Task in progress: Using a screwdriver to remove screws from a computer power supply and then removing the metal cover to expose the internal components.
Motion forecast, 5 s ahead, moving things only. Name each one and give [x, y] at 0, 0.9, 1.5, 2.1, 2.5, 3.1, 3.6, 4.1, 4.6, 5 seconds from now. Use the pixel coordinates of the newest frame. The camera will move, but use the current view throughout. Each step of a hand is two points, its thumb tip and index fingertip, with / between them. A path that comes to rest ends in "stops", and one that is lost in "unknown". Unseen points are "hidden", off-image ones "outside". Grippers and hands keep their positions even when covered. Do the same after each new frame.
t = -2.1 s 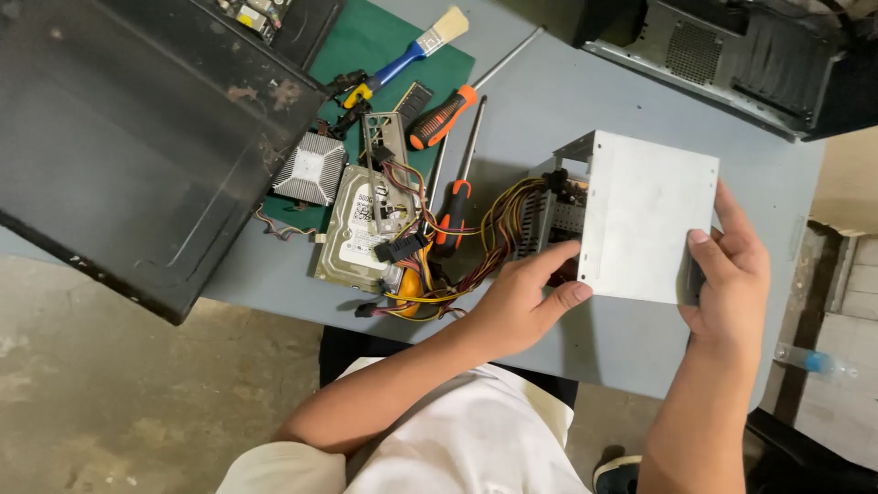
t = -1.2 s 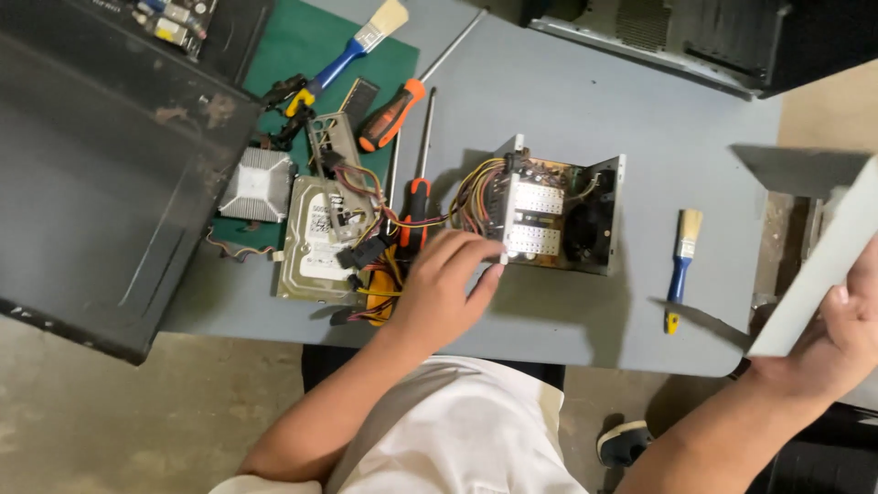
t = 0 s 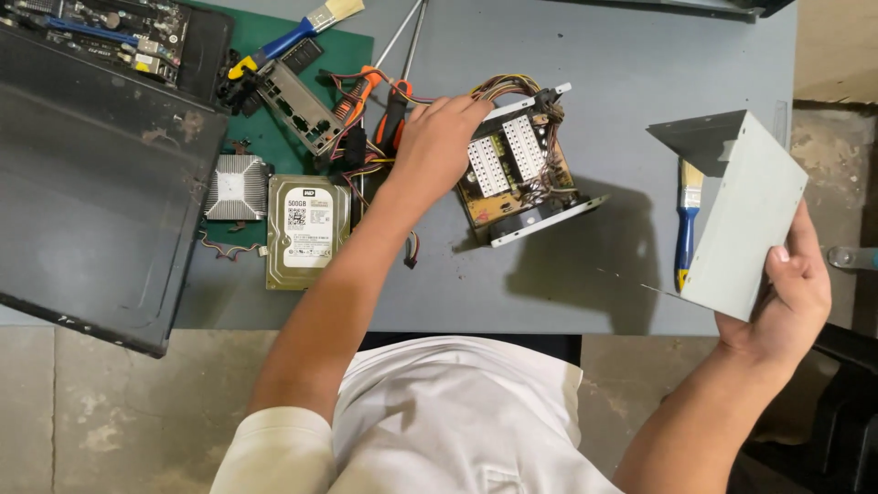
grey metal power supply cover: [741, 217] [620, 171] [579, 183] [551, 182] [537, 181] [559, 180] [565, 174] [560, 172] [562, 170] [553, 171]
power supply body with cables: [521, 167] [505, 194] [440, 193] [423, 195] [422, 199] [412, 192] [445, 188] [462, 188] [460, 192] [472, 197]
left hand: [441, 137]/[489, 107] [470, 158]/[473, 123] [502, 248]/[495, 216] [495, 236]/[497, 227] [489, 232]/[493, 224] [483, 241]/[486, 213] [492, 241]/[487, 223] stops
right hand: [770, 249]/[781, 183] [658, 230]/[682, 178] [591, 236]/[617, 185] [567, 235]/[590, 182] [551, 232]/[570, 182] [590, 245]/[581, 195] [633, 213]/[632, 215] [640, 200]/[635, 229] [642, 203]/[636, 230] [638, 213]/[626, 214]

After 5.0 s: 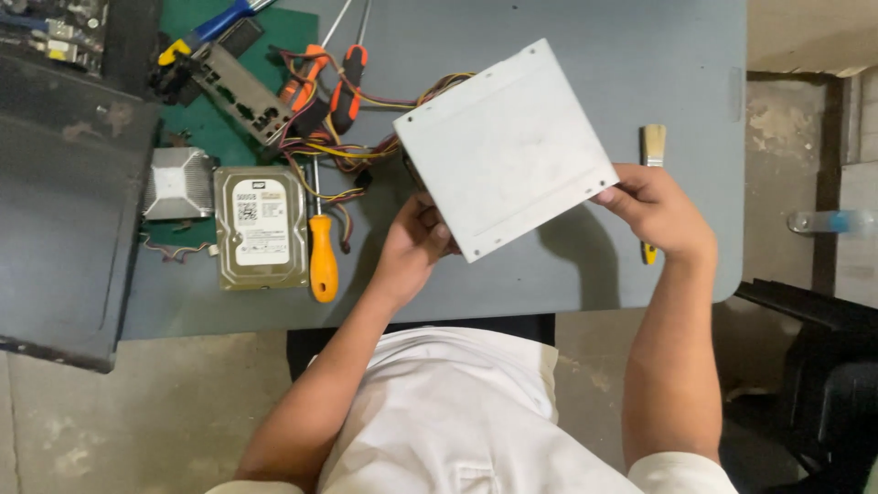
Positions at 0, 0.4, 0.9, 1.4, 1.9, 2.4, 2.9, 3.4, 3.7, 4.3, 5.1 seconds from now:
grey metal power supply cover: [505, 148] [473, 157] [443, 166] [484, 167] [483, 162] [486, 164] [487, 165] [484, 162] [485, 166] [489, 170] [487, 173]
power supply body with cables: [417, 178] [488, 228] [455, 245] hidden hidden hidden hidden hidden hidden [390, 212] [391, 204]
left hand: [447, 223]/[443, 207] [445, 245]/[404, 190] [386, 243]/[371, 211] [441, 248]/[423, 197] [422, 256]/[396, 196] [404, 250]/[391, 174] [416, 265]/[388, 171] [402, 261]/[381, 176] [406, 265]/[387, 179] [404, 259]/[393, 178] [426, 237]/[388, 157]
right hand: [591, 187]/[580, 188] [554, 211]/[556, 207] [574, 221]/[570, 174] [603, 220]/[551, 154] [596, 204]/[548, 156] [585, 208]/[550, 164] [583, 216]/[551, 171] [574, 222]/[548, 178] [581, 222]/[551, 177] [573, 205]/[553, 168] [572, 213]/[558, 175]

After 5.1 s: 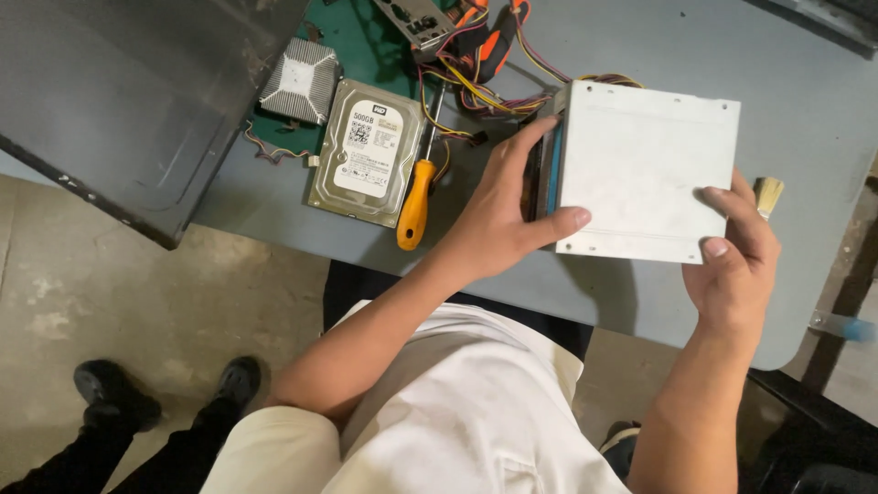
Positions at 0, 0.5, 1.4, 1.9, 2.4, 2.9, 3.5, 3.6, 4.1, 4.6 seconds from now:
grey metal power supply cover: [648, 172] [644, 163] [622, 175] [615, 180] [610, 178] [621, 187] [645, 145] [641, 147] [649, 147] [649, 147]
power supply body with cables: [545, 172] [539, 167] [528, 178] [530, 177] [529, 171] [551, 160] [568, 123] [559, 139] [633, 220] [633, 220]
red-orange and black screwdriver: [499, 41] [499, 41] [499, 41] [499, 41] [499, 41] [499, 41] [499, 41] [499, 41] [499, 41] [538, 12]
metal I/O shield plate: [417, 16] [417, 16] [417, 16] [417, 16] [417, 16] [417, 16] [417, 16] [417, 16] [417, 16] outside
left hand: [579, 216]/[553, 122] [578, 202]/[555, 108] [560, 197]/[538, 129] [566, 196]/[538, 126] [576, 190]/[533, 129] [582, 201]/[557, 132] [589, 155]/[570, 101] [546, 153]/[533, 121] [398, 103]/[431, 86] [447, 20]/[462, 3]
right hand: [710, 239]/[706, 197] [709, 227]/[724, 168] [672, 222]/[701, 163] [657, 218]/[689, 161] [664, 209]/[679, 167] [655, 217]/[679, 174] [686, 184]/[692, 138] [686, 184]/[689, 139] [671, 140]/[703, 64] [551, 45]/[571, 58]

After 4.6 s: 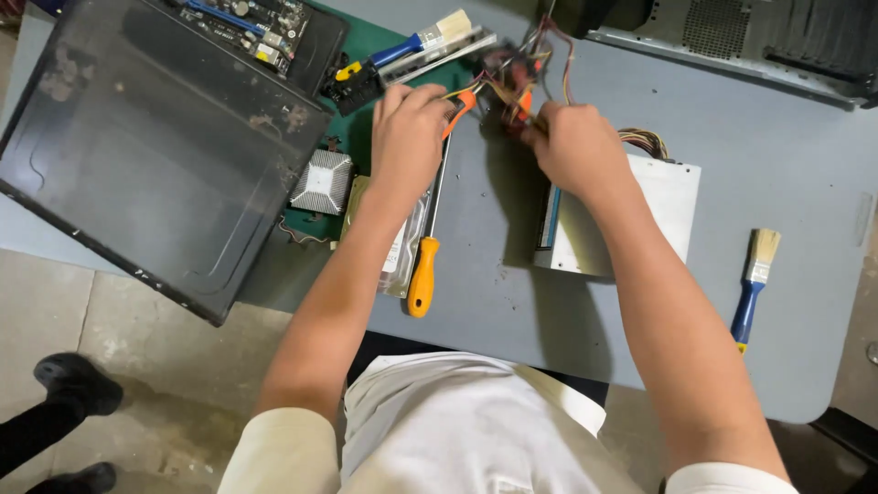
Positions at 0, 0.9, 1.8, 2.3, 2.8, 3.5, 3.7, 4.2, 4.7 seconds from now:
yellow-handled screwdriver: [425, 258] [425, 258] [425, 258] [446, 259] [537, 285] [592, 329] [598, 332] [673, 343] [809, 380]
orange and black ribbed screwdriver: [456, 113] [463, 107] [439, 125] stops
red-orange and black screwdriver: [520, 106] [536, 118] stops
small screw: hidden hidden hidden hidden hidden [429, 202] [434, 207] [464, 229] [595, 273]
left hand: [441, 122]/[452, 107] [466, 132]/[472, 131] [443, 245]/[445, 246] [406, 242]/[411, 238] [424, 199]/[423, 192] [423, 204]/[428, 196] [427, 207]/[431, 201] [465, 227]/[463, 223] [585, 268]/[598, 269]
right hand: [534, 131]/[554, 139] [624, 127]/[622, 102] [654, 319]/[651, 312] [423, 322]/[429, 276] [544, 314]/[557, 289] [609, 350]/[619, 338] [615, 353]/[623, 340] [690, 365]/[712, 347] [794, 369]/outside

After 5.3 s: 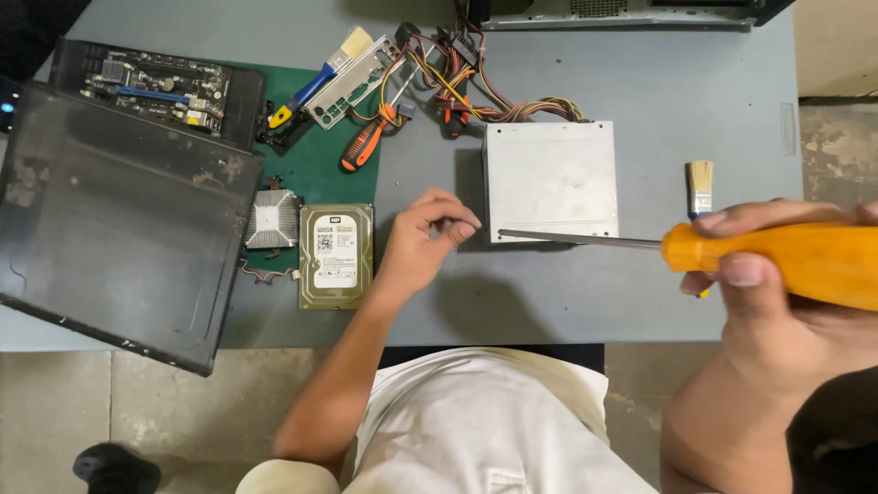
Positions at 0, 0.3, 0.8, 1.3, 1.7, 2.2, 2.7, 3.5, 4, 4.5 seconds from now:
yellow-handled screwdriver: [713, 252] [706, 253] [724, 247] [718, 245] [691, 239] [652, 234] [632, 236] [628, 233] [602, 226] [595, 219]
small screw: [481, 228] [483, 227] [503, 240] stops
left hand: [472, 225]/[477, 223] [473, 228]/[477, 226] [493, 238]/[501, 237] [495, 241]/[495, 248] [495, 238]/[506, 230] [497, 239]/[499, 235] stops
right hand: [739, 245]/[858, 199] [729, 247]/[836, 209] [746, 231]/[740, 236] [735, 237]/[806, 211] [698, 235]/[792, 211] [651, 230]/[739, 215] [615, 239]/[718, 217] [614, 234]/[713, 212] [586, 230]/[674, 196] [582, 218]/[665, 184]

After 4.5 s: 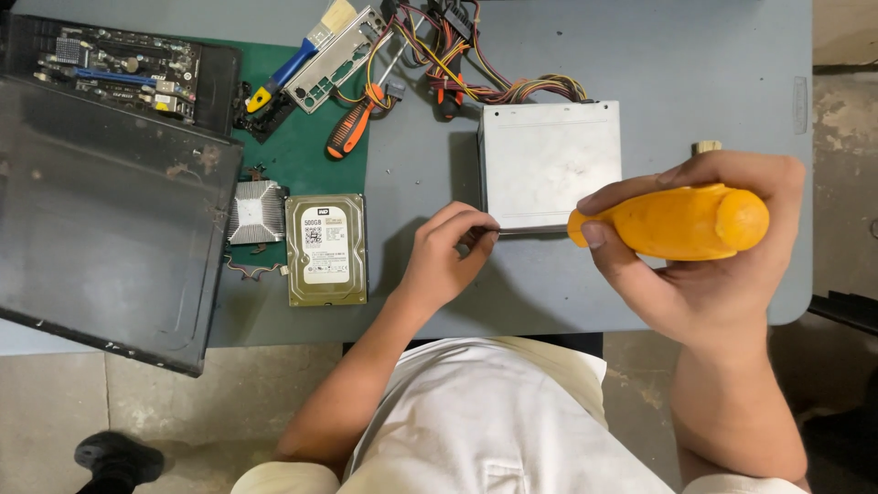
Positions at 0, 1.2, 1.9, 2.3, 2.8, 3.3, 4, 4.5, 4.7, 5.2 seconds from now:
yellow-handled screwdriver: [610, 226] [610, 226] [746, 285] [752, 283] [670, 272] [629, 238] [604, 214] [596, 207] [589, 197] [553, 215]
small screw: [497, 231] [497, 226] [503, 248] [503, 249] [503, 222] [502, 228] [499, 232] [499, 231] [501, 232] hidden
left hand: [491, 233]/[497, 231] [491, 234]/[495, 230] [495, 242]/[499, 238] [496, 248]/[501, 246] [500, 221]/[505, 220] [484, 234]/[506, 224] [491, 238]/[503, 229] [491, 231]/[502, 222] [504, 232]/[511, 212] [506, 222]/[525, 217]
right hand: [592, 220]/[690, 185] [584, 219]/[677, 189] [812, 281]/[772, 277] [823, 277]/[779, 266] [638, 250]/[774, 241] [585, 232]/[690, 198] [556, 205]/[644, 169] [553, 203]/[633, 157] [543, 205]/[617, 146] [547, 237]/[509, 142]

